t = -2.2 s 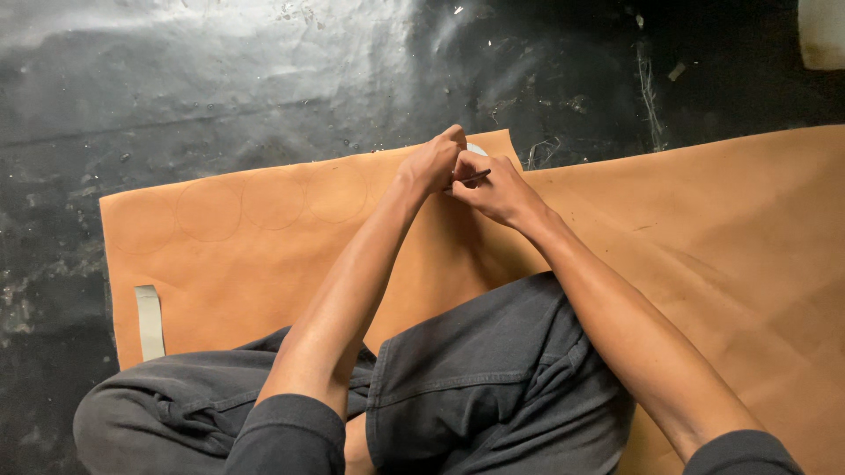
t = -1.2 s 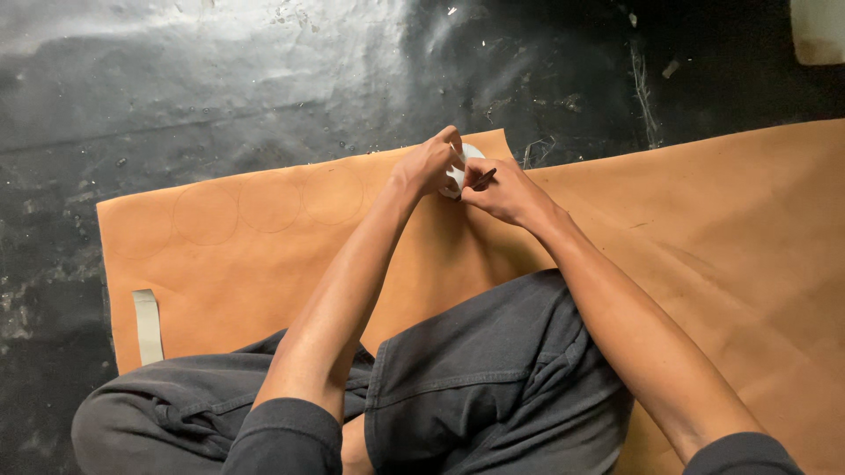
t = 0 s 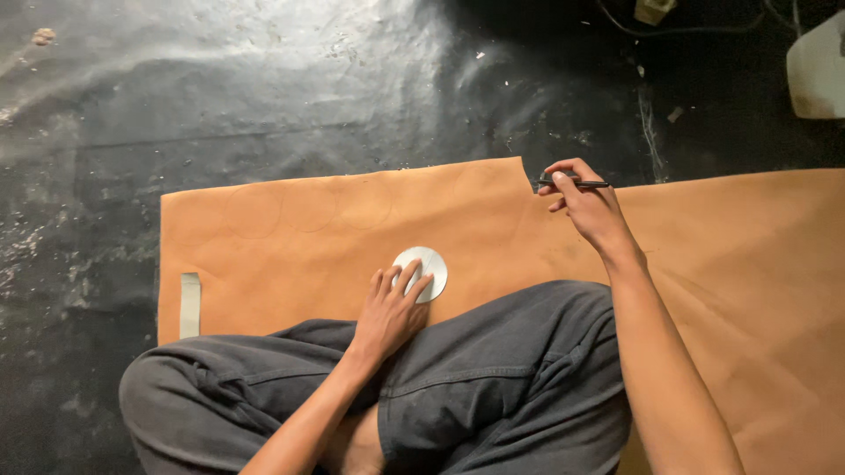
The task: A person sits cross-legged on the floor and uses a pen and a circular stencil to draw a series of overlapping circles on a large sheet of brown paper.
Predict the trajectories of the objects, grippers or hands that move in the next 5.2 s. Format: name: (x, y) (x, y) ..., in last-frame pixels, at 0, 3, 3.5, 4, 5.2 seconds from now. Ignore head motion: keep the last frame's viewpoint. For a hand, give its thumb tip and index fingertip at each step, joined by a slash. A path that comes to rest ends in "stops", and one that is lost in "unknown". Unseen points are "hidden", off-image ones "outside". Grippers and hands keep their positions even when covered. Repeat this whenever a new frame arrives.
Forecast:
white circular stencil: (420, 274) (341, 340) (341, 340) (341, 340) (196, 307)
black pen: (573, 183) hidden hidden hidden (236, 308)

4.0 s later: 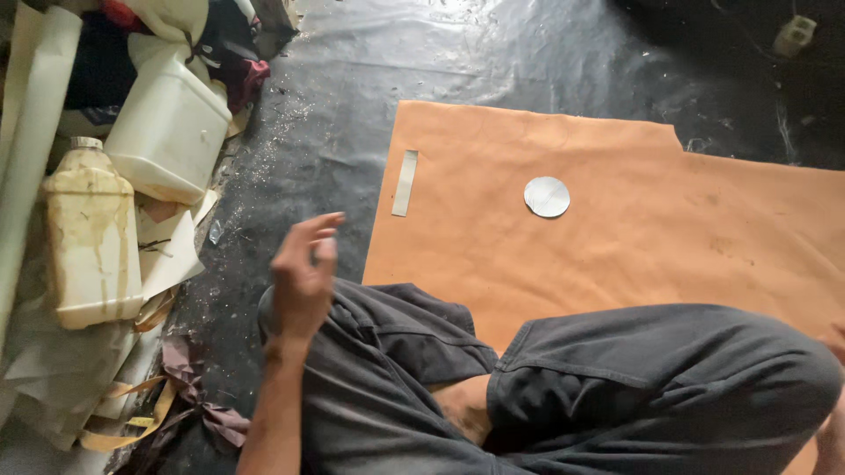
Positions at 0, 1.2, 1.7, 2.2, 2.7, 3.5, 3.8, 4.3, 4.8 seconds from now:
white circular stencil: (547, 197) (429, 165) (428, 168) (417, 159) (411, 154) stops
black pen: hidden (459, 170) (445, 181) (432, 179) (463, 165) (450, 135) (439, 123) stops
left hand: (326, 247)/(341, 226) (417, 211)/(419, 181) (441, 219)/(430, 187) (409, 194)/(401, 173) (449, 180)/(428, 157) (444, 182)/(423, 162) (442, 188)/(425, 158) (441, 178)/(424, 157) (441, 178)/(426, 153)
right hand: (829, 364)/(836, 339) (454, 180)/(439, 165) (448, 198)/(429, 183) (428, 191)/(415, 176) (458, 168)/(446, 162) (442, 139)/(436, 135) (432, 130)/(429, 122) (429, 130)/(426, 128) (428, 132)/(427, 131)

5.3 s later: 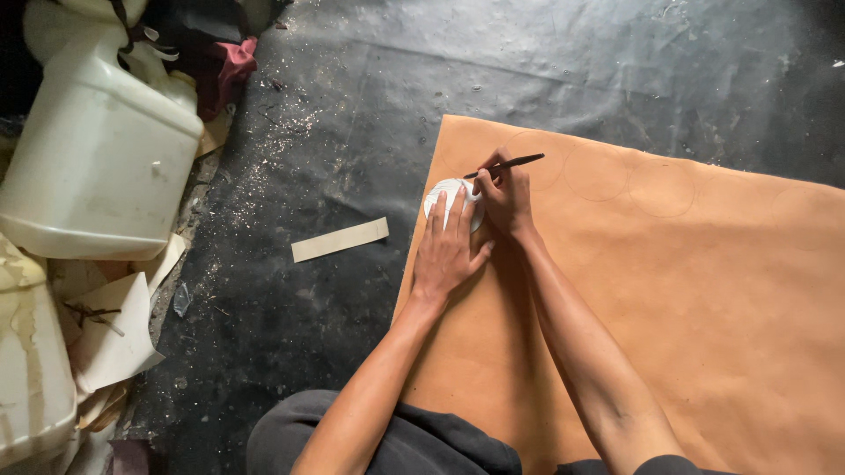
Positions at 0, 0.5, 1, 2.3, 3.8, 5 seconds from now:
black pen: (504, 165) (504, 164) (501, 164) (510, 189) (466, 229) (439, 182)
left hand: (495, 249)/(475, 208) (495, 249)/(476, 207) (485, 239)/(474, 207) (468, 231)/(467, 218) (456, 223)/(465, 214) (490, 238)/(476, 198)
right hand: (479, 177)/(477, 176) (480, 178)/(479, 176) (477, 180)/(477, 177) (494, 213)/(496, 213) (442, 248)/(450, 240) (425, 213)/(425, 212)

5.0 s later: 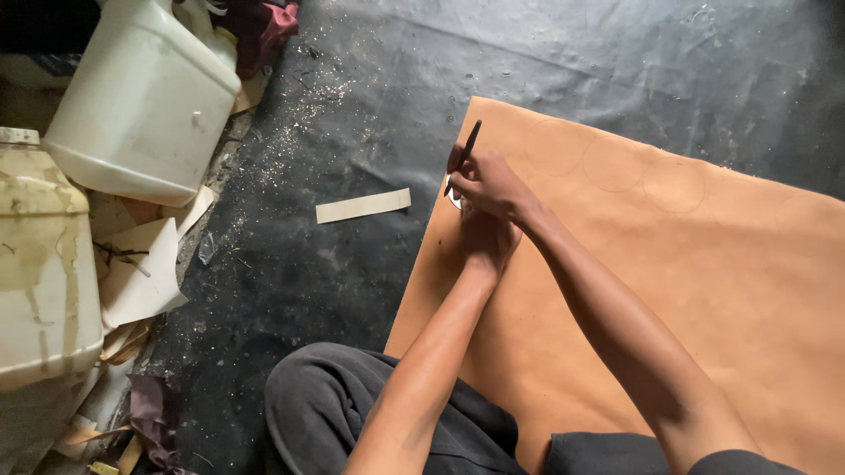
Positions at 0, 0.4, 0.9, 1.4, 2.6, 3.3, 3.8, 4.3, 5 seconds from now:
black pen: (463, 157) (459, 167) (457, 171) (450, 158) (466, 129) (483, 129) (499, 131) (516, 140) (526, 164)
left hand: (505, 219)/(495, 178) (504, 221)/(494, 191) (455, 245)/(448, 229) (506, 219)/(495, 215) (518, 222)/(503, 195) (515, 221)/(500, 196) (516, 217)/(501, 195) (515, 218)/(500, 195) (498, 209)/(498, 195)
right hand: (447, 186)/(447, 185) (452, 195)/(459, 190) (450, 200)/(461, 194) (443, 186)/(452, 181) (453, 158)/(456, 156) (465, 154)/(469, 149) (482, 154)/(488, 150) (498, 164)/(503, 161) (511, 187)/(512, 180)

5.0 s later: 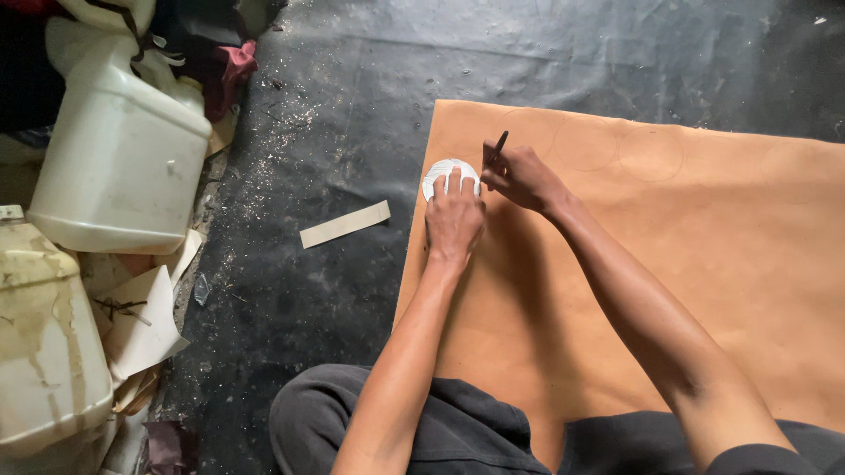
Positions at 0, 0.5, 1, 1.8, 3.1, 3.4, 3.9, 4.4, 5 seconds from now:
white circular stencil: (452, 185) (453, 186) (458, 207) (504, 340) (495, 321) (500, 318) (515, 323) (525, 204) (513, 195)
black pen: (494, 156) (494, 196) (499, 221) (525, 298) (540, 300) (548, 298) (558, 297) (654, 245) (645, 242)
left hand: (475, 204)/(473, 191) (452, 201)/(441, 182) (441, 206)/(432, 199) (500, 316)/(488, 302) (504, 318)/(512, 309) (505, 315)/(508, 304) (515, 301)/(521, 295) (516, 184)/(505, 173) (544, 233)/(528, 198)
right hand: (483, 181)/(483, 174) (486, 202)/(481, 206) (498, 228)/(490, 231) (503, 317)/(505, 310) (520, 312)/(516, 309) (521, 307)/(521, 300) (529, 305)/(530, 297) (631, 237)/(629, 236) (621, 237)/(620, 236)

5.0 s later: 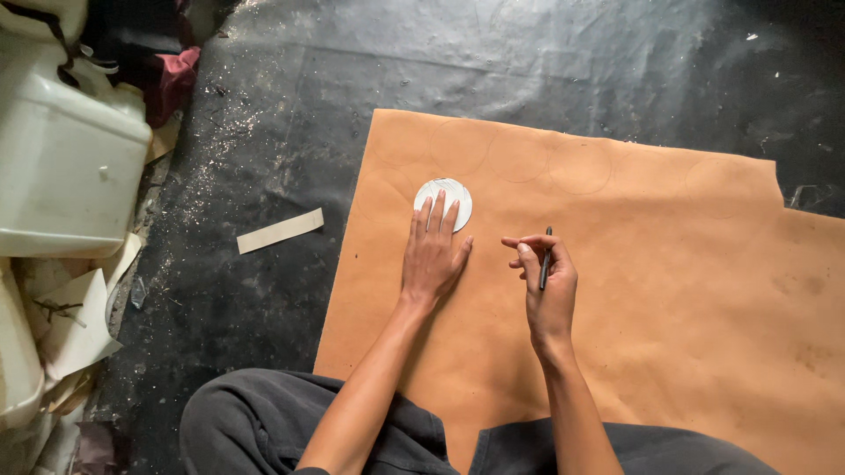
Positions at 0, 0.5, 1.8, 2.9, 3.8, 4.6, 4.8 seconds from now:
black pen: (545, 259) (535, 261) (451, 151) (425, 165) (438, 150) (461, 154) (466, 155)
right hand: (524, 253)/(524, 251) (515, 255)/(514, 253) (433, 168)/(429, 162) (415, 182)/(421, 182) (431, 170)/(435, 171) (452, 172)/(458, 173) (460, 174)/(461, 174)

